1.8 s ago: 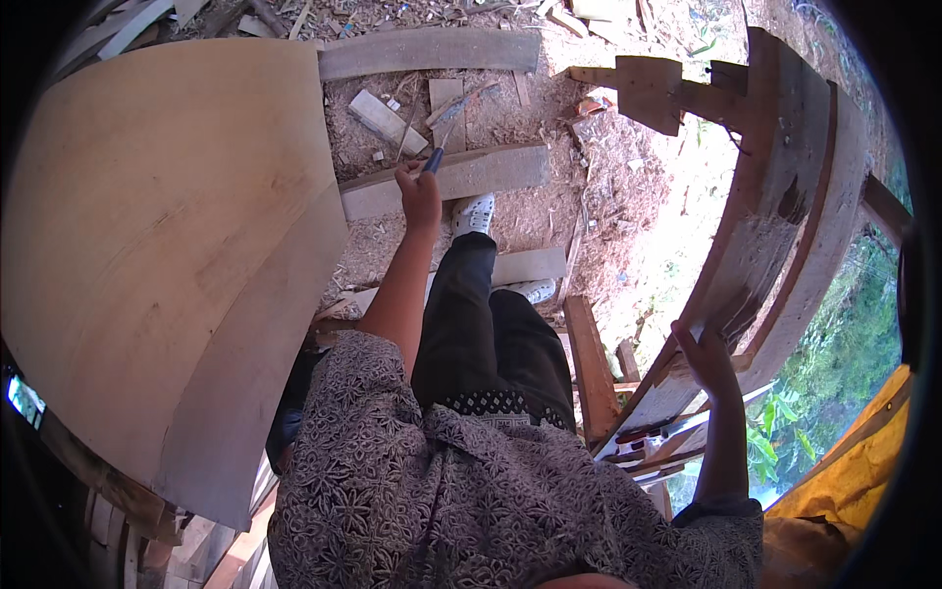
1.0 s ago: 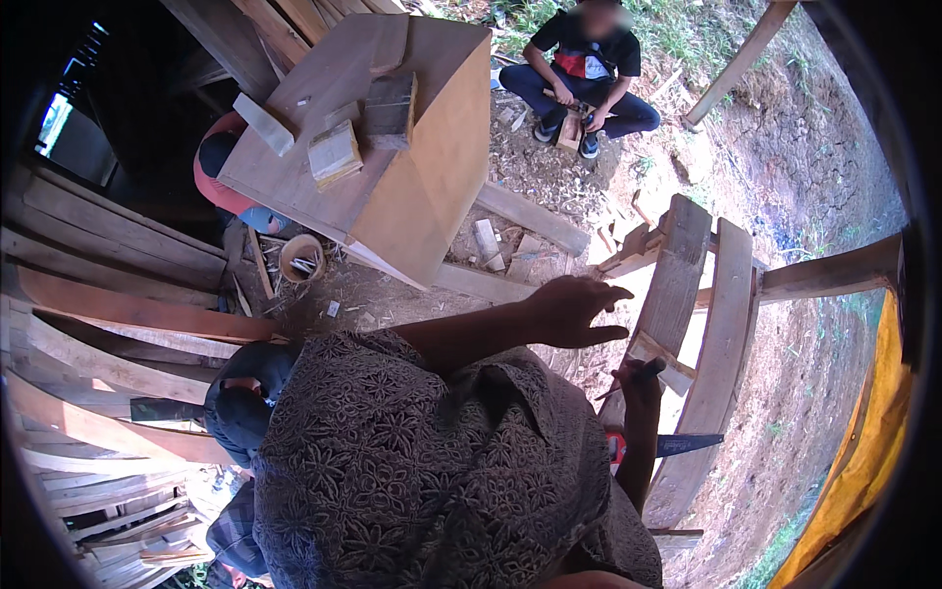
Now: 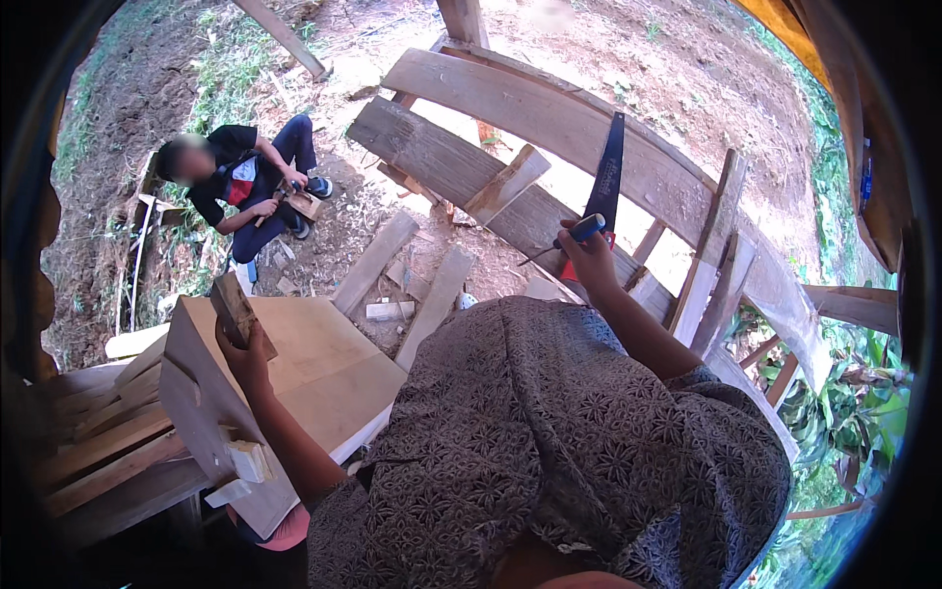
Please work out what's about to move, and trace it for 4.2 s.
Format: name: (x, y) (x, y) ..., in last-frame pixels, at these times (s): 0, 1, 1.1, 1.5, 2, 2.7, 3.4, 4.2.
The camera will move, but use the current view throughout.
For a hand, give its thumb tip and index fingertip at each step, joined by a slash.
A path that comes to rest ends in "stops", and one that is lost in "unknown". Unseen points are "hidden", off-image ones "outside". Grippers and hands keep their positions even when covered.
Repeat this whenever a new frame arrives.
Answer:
blue-handled chisel: (571, 237) (652, 304) (653, 312) (633, 341) (625, 326) (522, 182) (506, 140) (470, 150)
thick wooden block mallet: (240, 312) (646, 268) (646, 277) (637, 307) (622, 291) (443, 147) (457, 147) (594, 251)
short light wood piece: (506, 184) (512, 185) (514, 187) (518, 199) (512, 212) (504, 197) stops
left hand: (254, 324)/(222, 315) (497, 230)/(479, 191) (501, 233)/(483, 196) (504, 213)/(535, 175) (516, 214)/(522, 177) (420, 138)/(480, 165) (454, 133)/(495, 155) (467, 147)/(477, 148)
right hand: (561, 233)/(560, 230) (670, 273)/(665, 277) (669, 284)/(665, 286) (654, 316)/(655, 317) (642, 301)/(646, 303) (531, 157)/(528, 153) (500, 139)/(508, 145) (609, 258)/(595, 245)

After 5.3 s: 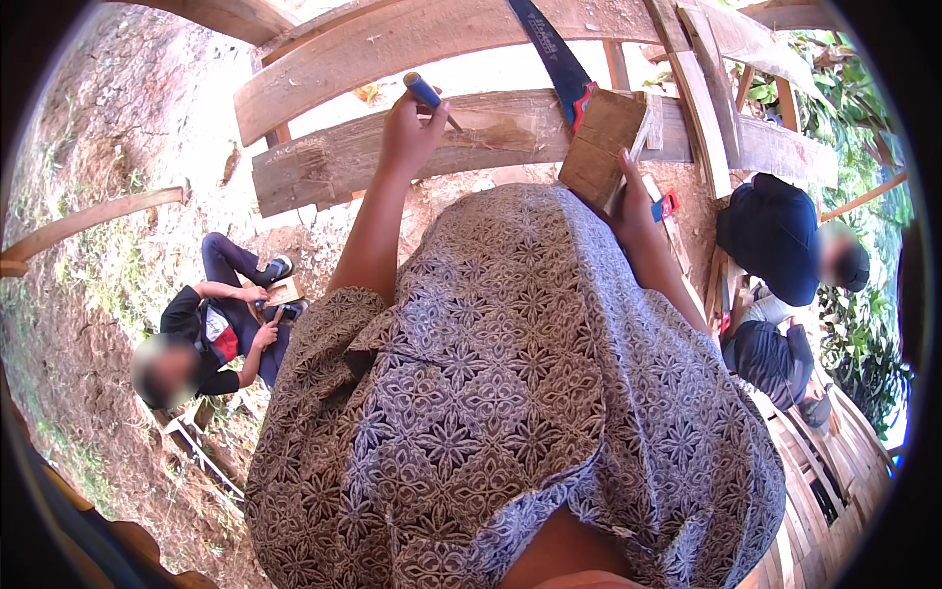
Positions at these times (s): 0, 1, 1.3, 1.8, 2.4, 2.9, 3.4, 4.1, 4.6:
blue-handled chisel: (433, 102) (435, 108) (433, 121) (429, 132) (429, 134) (431, 134) (431, 119) (439, 119) (445, 95)
thick wooden block mallet: (605, 147) (625, 119) (631, 106) (640, 110) (654, 118) (639, 111) (531, 66) (429, 50) (507, 79)
left hand: (449, 103)/(437, 96) (454, 110)/(446, 104) (449, 122)/(444, 116) (448, 123)/(441, 123) (449, 124)/(440, 129) (450, 122)/(439, 128) (453, 112)/(438, 116) (459, 112)/(442, 112) (465, 100)/(447, 97)
right hand: (624, 148)/(593, 142) (641, 117)/(605, 116) (644, 102)/(610, 109) (653, 106)/(619, 114) (666, 114)/(636, 122) (653, 117)/(630, 123) (569, 108)/(529, 37) (477, 98)/(431, 3) (532, 121)/(500, 55)

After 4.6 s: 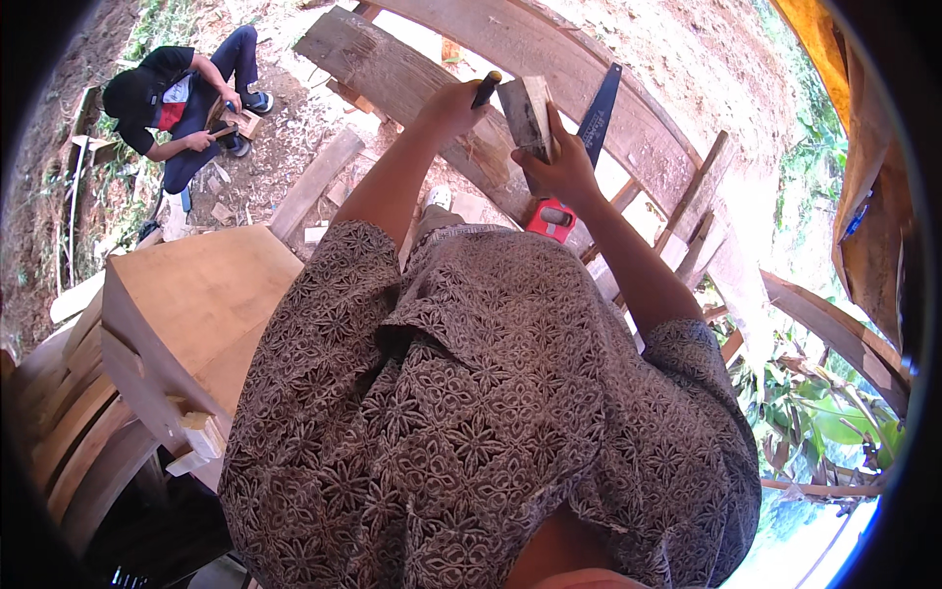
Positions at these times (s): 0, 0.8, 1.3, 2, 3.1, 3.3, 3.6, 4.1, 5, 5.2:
blue-handled chisel: (483, 94) (395, 168) (464, 119) (531, 132) (538, 141) (539, 139) (540, 137) (543, 133) (528, 129) (536, 138)
thick wooden block mallet: (528, 119) (527, 174) (535, 177) (565, 198) (609, 127) (591, 112) (576, 138) (594, 162) (554, 211) (555, 206)
left hand: (490, 110)/(483, 98) (394, 164)/(391, 158) (479, 128)/(472, 117) (541, 152)/(538, 126) (549, 154)/(556, 134) (542, 148)/(553, 131) (540, 149)/(545, 135) (551, 152)/(550, 128) (541, 140)/(537, 122) (549, 153)/(544, 140)
right hand: (513, 159)/(543, 103) (515, 207)/(540, 165) (522, 214)/(545, 171) (543, 228)/(578, 192) (569, 185)/(634, 141) (555, 169)/(619, 116) (552, 182)/(605, 123) (564, 184)/(611, 163) (526, 237)/(566, 214) (527, 235)/(568, 212)

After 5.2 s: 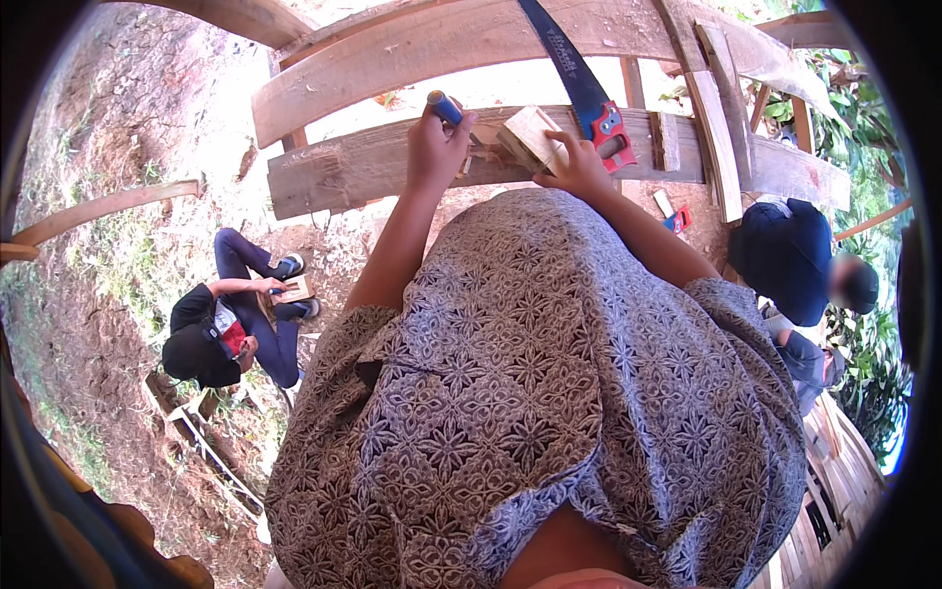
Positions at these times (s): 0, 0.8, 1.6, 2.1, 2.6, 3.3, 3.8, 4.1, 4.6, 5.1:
blue-handled chisel: (452, 116) (461, 110) (463, 98) (464, 91) (450, 108) (455, 119) (467, 116) stops
thick wooden block mallet: (534, 140) (528, 125) (468, 80) (519, 69) (535, 147) (541, 147) (538, 126) (490, 54) (436, 65) (470, 74)
left hand: (472, 116)/(459, 111) (479, 111)/(465, 113) (490, 116)/(479, 105) (484, 95)/(465, 83) (461, 94)/(442, 91) (475, 114)/(459, 115) (487, 120)/(470, 115) (487, 122)/(476, 108) stops
right hand: (538, 181)/(548, 134) (536, 157)/(545, 113) (495, 126)/(483, 54) (511, 111)/(535, 65) (536, 187)/(552, 138) (539, 192)/(557, 136) (541, 159)/(554, 102) (504, 131)/(514, 39) (472, 118)/(460, 30) (491, 113)/(500, 27)

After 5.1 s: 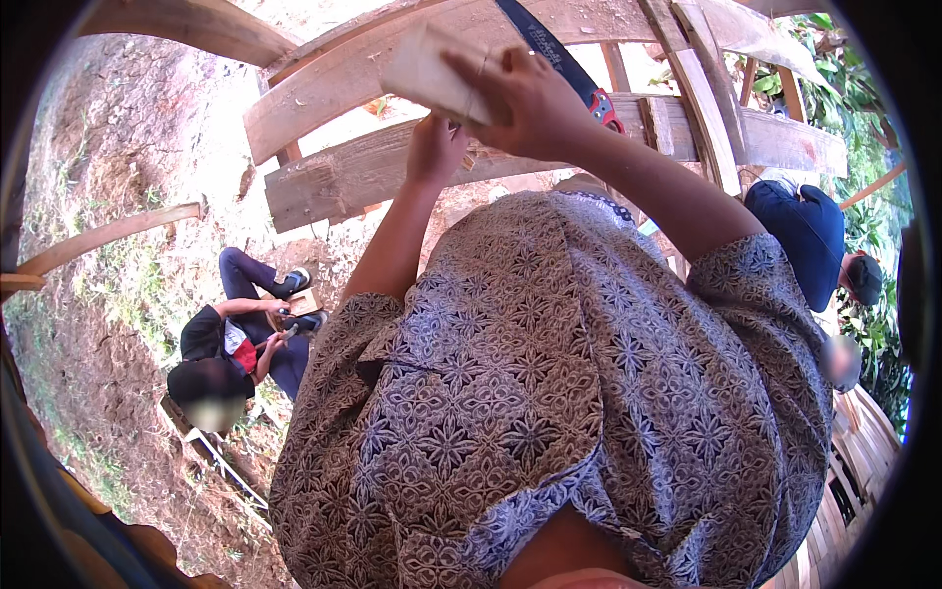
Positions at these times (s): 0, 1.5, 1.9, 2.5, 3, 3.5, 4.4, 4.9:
blue-handled chisel: (453, 125) (448, 122) (448, 119) (447, 132) (451, 112) (454, 95) (382, 176) (379, 170)
thick wooden block mallet: (443, 77) (531, 138) (480, 30) (405, 49) (427, 66) (520, 124) (488, 161) (463, 160)
left hand: (471, 125)/(457, 108) (469, 119)/(451, 118) (465, 121)/(449, 112) (464, 130)/(453, 113) (463, 121)/(450, 103) (472, 95)/(449, 83) (391, 166)/(380, 165) (392, 162)/(383, 161)
right hand: (469, 112)/(467, 27) (536, 174)/(541, 125) (475, 95)/outside (444, 108)/(426, 16) (448, 108)/(440, 22) (524, 160)/(532, 112) (503, 203)/(492, 142) (483, 196)/(469, 145)

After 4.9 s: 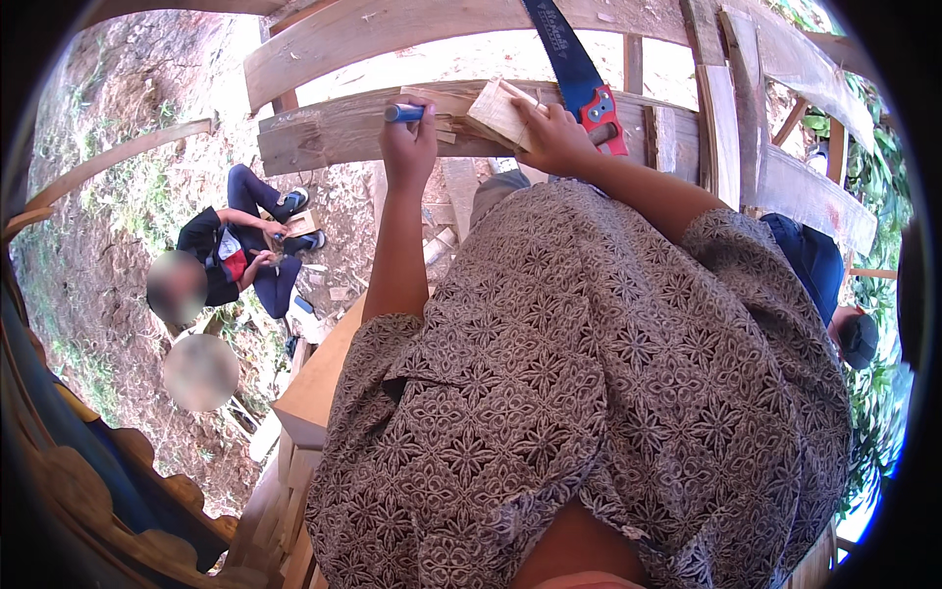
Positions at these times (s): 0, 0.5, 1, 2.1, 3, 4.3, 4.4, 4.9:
blue-handled chisel: (417, 113) (406, 113) (395, 141) (395, 143) (427, 109) (496, 92) (502, 97) (510, 110)
thick wooden block mallet: (506, 115) (498, 111) (486, 110) (477, 98) (527, 89) (589, 91) stops
left hand: (431, 108)/(422, 105) (418, 106)/(408, 107) (405, 129)/(396, 129) (405, 132)/(396, 131) (438, 98)/(430, 98) (514, 89)/(506, 90) (521, 96)/(514, 97) (531, 111)/(526, 108)
right hand: (519, 156)/(516, 101) (511, 152)/(506, 93) (499, 150)/(496, 95) (488, 138)/(485, 81) (531, 129)/(539, 78) (578, 132)/(606, 81) stops

